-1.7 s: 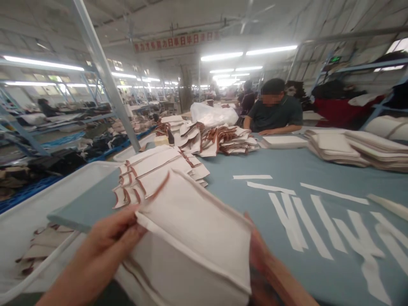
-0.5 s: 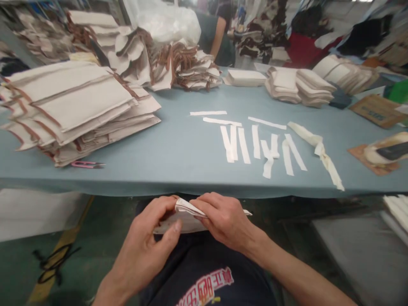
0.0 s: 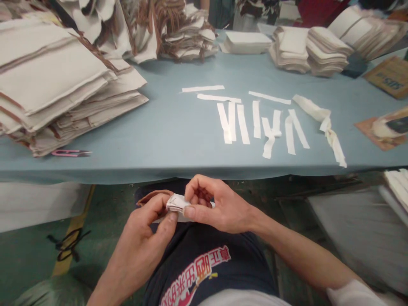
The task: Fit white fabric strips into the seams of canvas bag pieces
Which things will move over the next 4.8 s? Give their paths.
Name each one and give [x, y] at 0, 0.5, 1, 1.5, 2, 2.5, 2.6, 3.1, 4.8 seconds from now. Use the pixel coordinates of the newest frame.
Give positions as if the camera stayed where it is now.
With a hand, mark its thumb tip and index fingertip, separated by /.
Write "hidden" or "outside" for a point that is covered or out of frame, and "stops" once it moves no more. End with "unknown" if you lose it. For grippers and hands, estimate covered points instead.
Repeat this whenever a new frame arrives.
cream canvas bag piece with brown lining: [177, 208] [182, 208] [182, 203] [180, 203] [175, 203] [175, 219] [173, 219] [170, 218] hidden
left hand: [177, 208]/[183, 214] [179, 209]/[181, 221] [178, 201]/[187, 211] [180, 200]/[195, 210] [173, 198]/[183, 205] [169, 197]/[171, 212] [168, 195]/[171, 213] [160, 196]/[175, 207] unknown
right hand: [174, 220]/[187, 204] [177, 217]/[189, 207] [184, 197]/[187, 202] [180, 203]/[191, 199] [174, 203]/[185, 198] [162, 209]/[182, 209] [163, 214]/[184, 214] [168, 217]/[189, 213] [224, 110]/[228, 109]

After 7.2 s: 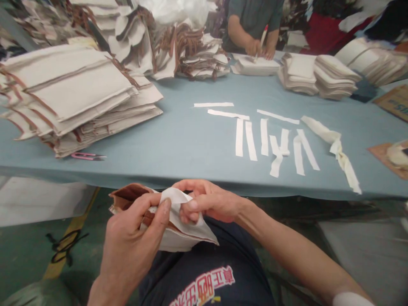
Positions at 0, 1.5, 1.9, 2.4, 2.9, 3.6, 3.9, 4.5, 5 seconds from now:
cream canvas bag piece with brown lining: [171, 225] [156, 227] [153, 230] [157, 216] [163, 219] [168, 227] [169, 231] [169, 229] [172, 229]
white fabric strip: [178, 204] [177, 227] [175, 233] [176, 210] [177, 201] [174, 205] [174, 208] [172, 210] [179, 220]
left hand: [169, 203]/[170, 208] [124, 194]/[143, 222] [150, 222]/[157, 228] [152, 205]/[165, 204] [156, 203]/[166, 198] [161, 204]/[164, 213] [160, 204]/[162, 220] [159, 206]/[164, 213] [164, 210]/[166, 213]
right hand: [178, 211]/[170, 200] [169, 231]/[174, 237] [166, 231]/[175, 237] [156, 210]/[173, 215] [161, 199]/[173, 205] [158, 202]/[172, 205] [159, 206]/[174, 210] [158, 203]/[173, 206] [156, 207]/[176, 206]

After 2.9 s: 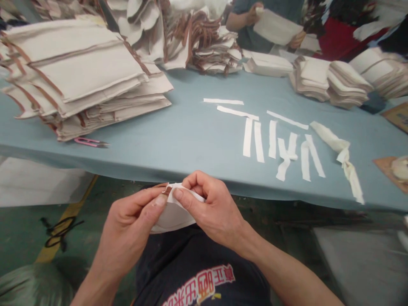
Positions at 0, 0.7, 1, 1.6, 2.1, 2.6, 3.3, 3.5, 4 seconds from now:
cream canvas bag piece with brown lining: [173, 212] [178, 221] [180, 226] [180, 224] [181, 224] [181, 228] [185, 227] [187, 237] [190, 260]
white fabric strip: [186, 196] [183, 200] [183, 203] [182, 205] [188, 215] [191, 225] [199, 242] [200, 253] [200, 296]
left hand: [168, 196]/[175, 192] [174, 197]/[174, 207] [172, 197]/[172, 214] [171, 199]/[174, 207] [173, 203]/[174, 207] [169, 213]/[174, 222] [173, 207]/[177, 221] [176, 211]/[182, 231] [168, 230]/[178, 237]
right hand: [173, 192]/[184, 200] [168, 195]/[183, 199] [170, 199]/[186, 205] [169, 196]/[183, 201] [166, 200]/[186, 201] [163, 204]/[191, 211] [183, 186]/[188, 190] [182, 217]/[175, 182] [183, 235]/[197, 226]

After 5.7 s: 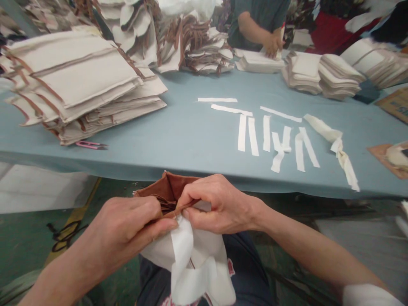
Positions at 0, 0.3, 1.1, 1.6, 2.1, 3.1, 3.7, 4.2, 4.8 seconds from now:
cream canvas bag piece with brown lining: [188, 242] [195, 244] [185, 245] [186, 248] [187, 229] [194, 226] [189, 236] [183, 217] [181, 238]
white fabric strip: [185, 268] [187, 271] [218, 272] [183, 278] [223, 236] [215, 199] [212, 203] hidden hidden
left hand: [169, 219]/[145, 233] [177, 212]/[163, 232] unknown
right hand: [188, 210]/[181, 218] [189, 214]/[188, 221] [189, 237]/[199, 234] [157, 228]/[190, 224] [205, 182]/[216, 194] [193, 169]/[198, 175] [190, 172]/[195, 178] [174, 203]/[183, 199] [163, 207]/[174, 209]

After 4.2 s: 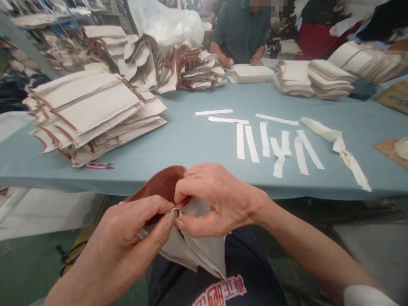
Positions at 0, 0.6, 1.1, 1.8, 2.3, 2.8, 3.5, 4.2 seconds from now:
cream canvas bag piece with brown lining: [185, 231] [185, 253] [196, 251] [200, 239] [197, 231] [197, 250] [202, 242] [191, 249]
left hand: [174, 213]/[176, 231] [156, 225]/[162, 236] [149, 229]/[169, 219] [173, 223]/[176, 228] [178, 223]/[174, 235] [182, 234]/[186, 260] [187, 216]/[180, 238] [170, 224]/[172, 235]
right hand: [176, 218]/[184, 214] [166, 222]/[177, 224] [177, 221]/[180, 220] [191, 218]/[191, 225] [193, 216]/[195, 227] [177, 241]/[203, 226] [187, 220]/[201, 219] [192, 192]/[200, 197]

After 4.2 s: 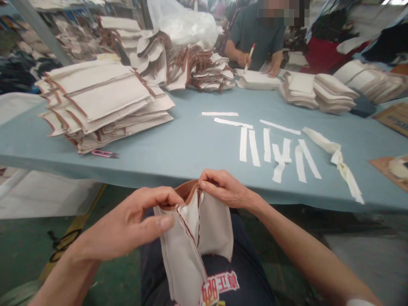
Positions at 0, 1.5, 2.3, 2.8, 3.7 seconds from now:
cream canvas bag piece with brown lining: [193, 238] [197, 240] [184, 243] [170, 241] [176, 240]
left hand: [178, 211]/[177, 223] [182, 207]/[179, 216] [168, 213]/[163, 231] [157, 206]/[162, 214] [175, 198]/[166, 207]
right hand: [197, 186]/[203, 192] [202, 186]/[206, 193] [182, 216]/[180, 214] [174, 210]/[173, 208] [178, 189]/[175, 197]

